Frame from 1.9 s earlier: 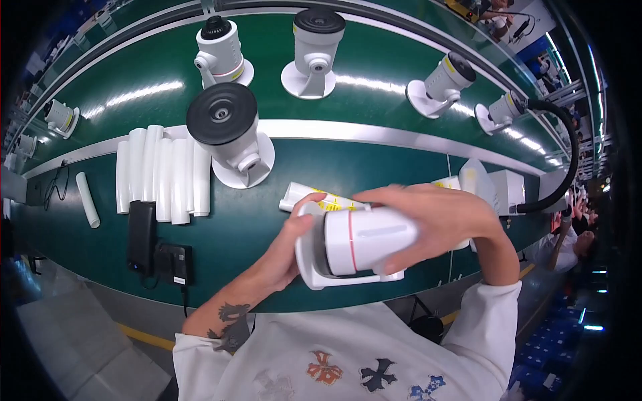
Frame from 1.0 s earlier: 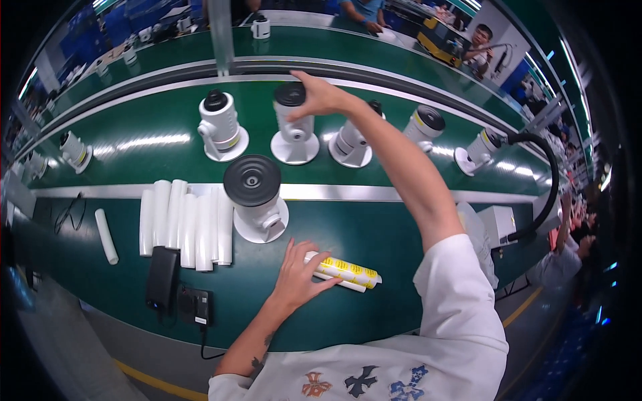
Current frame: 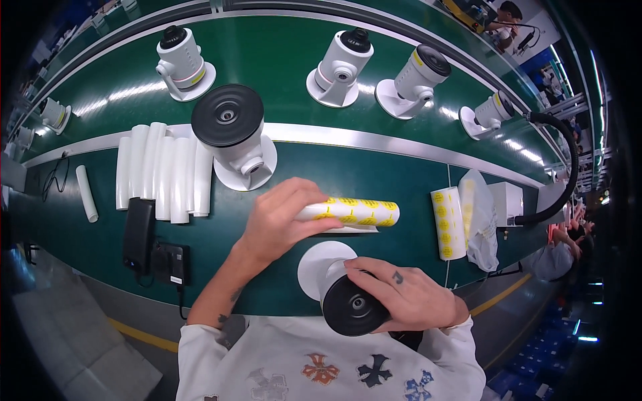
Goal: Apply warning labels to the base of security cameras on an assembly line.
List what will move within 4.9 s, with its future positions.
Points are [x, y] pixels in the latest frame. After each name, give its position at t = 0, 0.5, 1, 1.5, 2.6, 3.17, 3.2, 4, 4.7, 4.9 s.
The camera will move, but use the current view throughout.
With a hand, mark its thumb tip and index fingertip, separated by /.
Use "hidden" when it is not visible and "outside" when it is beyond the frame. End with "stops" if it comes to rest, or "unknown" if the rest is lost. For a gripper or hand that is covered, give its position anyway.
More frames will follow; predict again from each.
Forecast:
white security camera with black disc: [341, 286] [345, 284] [345, 284] [345, 284] [348, 284] [349, 282] [348, 282] [373, 254] [372, 180] [363, 81]
left hand: [335, 220]/[325, 196] [360, 245]/[333, 212] [329, 219]/[303, 187] [327, 324]/[323, 271] [362, 337]/[375, 307] [352, 331]/[364, 310] [351, 329]/[364, 309] [304, 229]/[337, 218] [286, 186]/[321, 180] [319, 208]/[336, 199]
right hand: [367, 332]/[348, 272] [361, 231]/[355, 214] [398, 299]/[403, 283] [375, 305]/[386, 302] [375, 289]/[377, 252] [378, 310]/[360, 245] [378, 316]/[354, 243] [396, 303]/[379, 218] [415, 197]/[400, 140] [375, 83]/[380, 61]

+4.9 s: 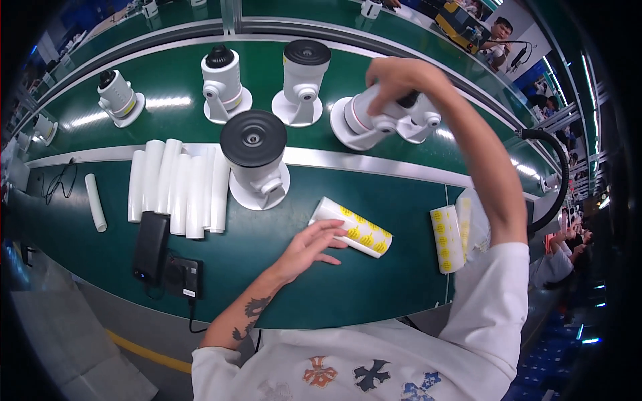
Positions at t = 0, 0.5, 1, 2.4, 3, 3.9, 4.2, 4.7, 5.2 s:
white security camera with black disc: [369, 115] [187, 85] stops
white security camera with black disc: [301, 82] [284, 80] [468, 174] [370, 301] [370, 301] [369, 300] [370, 298] [372, 296] [375, 292]
curled sheet of yellow warning labels: [351, 227] [351, 227] [351, 227] [371, 256] [348, 227] stops
left hand: [326, 230]/[341, 221] [340, 242]/[347, 238] [333, 233]/[330, 209] [367, 246]/[369, 231] [358, 278]/[353, 248] [368, 341]/[377, 325] [368, 340]/[375, 322] [380, 346]/[395, 318] [372, 350]/[380, 325]
right hand: [377, 114]/[381, 93] [277, 76]/[286, 29] [506, 226]/[532, 91] [407, 239]/[410, 233] [397, 319]/[403, 312] [394, 314]/[403, 307] [393, 312]/[402, 306] [396, 294]/[392, 278] [393, 294]/[390, 280]

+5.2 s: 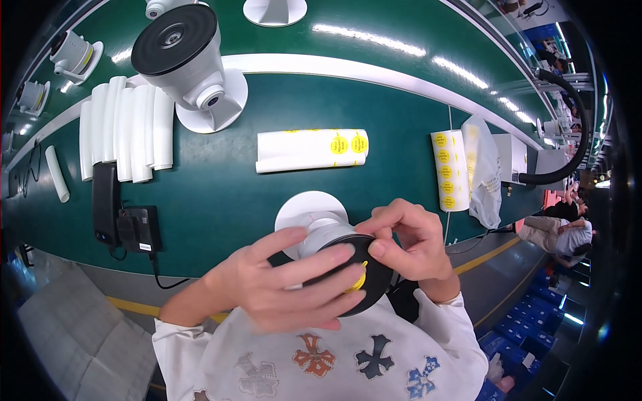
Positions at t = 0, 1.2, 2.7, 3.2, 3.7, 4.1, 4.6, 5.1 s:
white security camera with black disc: [336, 253] [327, 226] outside stops
white security camera with black disc: [275, 9] [275, 9] [275, 9] outside [390, 222] [294, 249] [299, 242] [299, 242]
curled sheet of yellow warning labels: [312, 150] [312, 150] [312, 150] [312, 150] [312, 150] [326, 152] [341, 125] [356, 113]
left hand: [336, 318]/[345, 290] [269, 163]/[318, 167] [301, 151]/[293, 115] [300, 150]/[293, 120] [299, 139]/[298, 124] [310, 136]/[310, 95] [323, 118]/[325, 92] [329, 104]/[341, 65]
right hand: [365, 249]/[360, 229] [356, 275]/[336, 192] outside outside [406, 267]/[407, 176] [321, 283]/[276, 219] [371, 200]/[355, 167] [362, 113]/[360, 76]

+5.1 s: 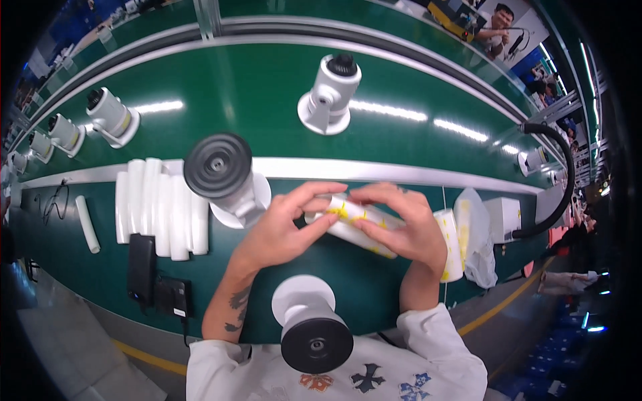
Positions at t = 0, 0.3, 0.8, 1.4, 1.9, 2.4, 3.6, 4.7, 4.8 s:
curled sheet of yellow warning labels: [356, 223] [354, 208] [341, 195] [333, 191] stops
left hand: [334, 220]/[342, 185] [338, 224]/[348, 198] [340, 211]/[328, 182] [286, 278]/[286, 262] [300, 357]/[311, 358] [299, 356]/[313, 358] [309, 372]/[319, 358] [323, 382]/[325, 360] [323, 384]/[324, 362]
right hand: [360, 225]/[358, 197] [359, 217]/[358, 205] [366, 212]/[373, 205] [349, 377]/[347, 370] [341, 347]/[348, 342] [342, 346]/[347, 342] [339, 346]/[345, 342] [339, 335]/[326, 311] [338, 337]/[325, 310]

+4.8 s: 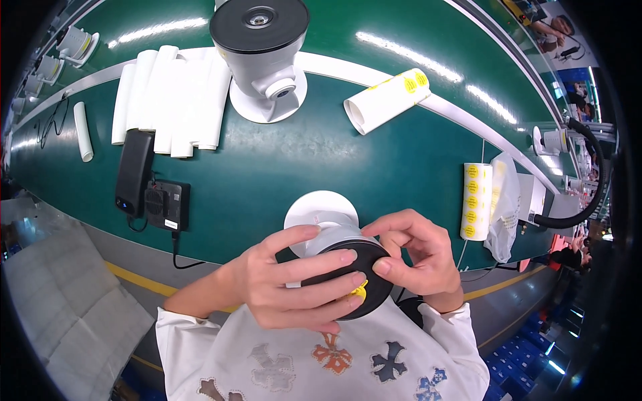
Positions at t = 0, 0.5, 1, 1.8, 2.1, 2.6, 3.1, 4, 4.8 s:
left hand: [339, 327]/[347, 299] [341, 321]/[334, 303] [345, 320]/[338, 304] [351, 309]/[353, 308] [353, 320]/[337, 299] [350, 324]/[333, 301] [343, 326]/[325, 300] [347, 329]/[349, 291] [343, 325]/[345, 276]
right hand: [371, 267]/[366, 228] [375, 292]/[362, 281] [371, 294]/[374, 285] [386, 303]/[379, 290] [384, 311]/[385, 304] [375, 312]/[384, 304] [369, 287]/[383, 284] [367, 284]/[387, 280] [375, 267]/[400, 255]

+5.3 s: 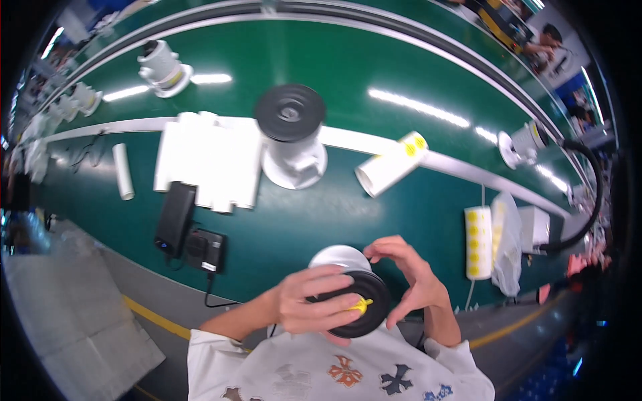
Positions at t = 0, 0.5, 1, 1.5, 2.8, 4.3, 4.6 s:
white security camera with black disc: [349, 289] [359, 293] [393, 272] [425, 269] [466, 196] [470, 88] [470, 88]
white security camera with black disc: [522, 144] [522, 144] [522, 144] [522, 144] [522, 144] [439, 264] [382, 267]
curled sheet of yellow warning labels: [391, 163] [391, 163] [391, 163] [391, 163] [391, 163] [402, 159] [407, 161]
left hand: [351, 333]/[356, 311] [360, 340]/[373, 317] [329, 284]/[319, 215] [344, 241]/[369, 206] [328, 184]/[364, 189] [387, 166]/[382, 146] [385, 170]/[386, 149]
right hand: [381, 329]/[377, 248] [367, 313]/[341, 267] [400, 243]/[375, 230] [407, 316]/[438, 220] [452, 204]/[464, 153] [415, 295]/[440, 227] [368, 290]/[364, 259]

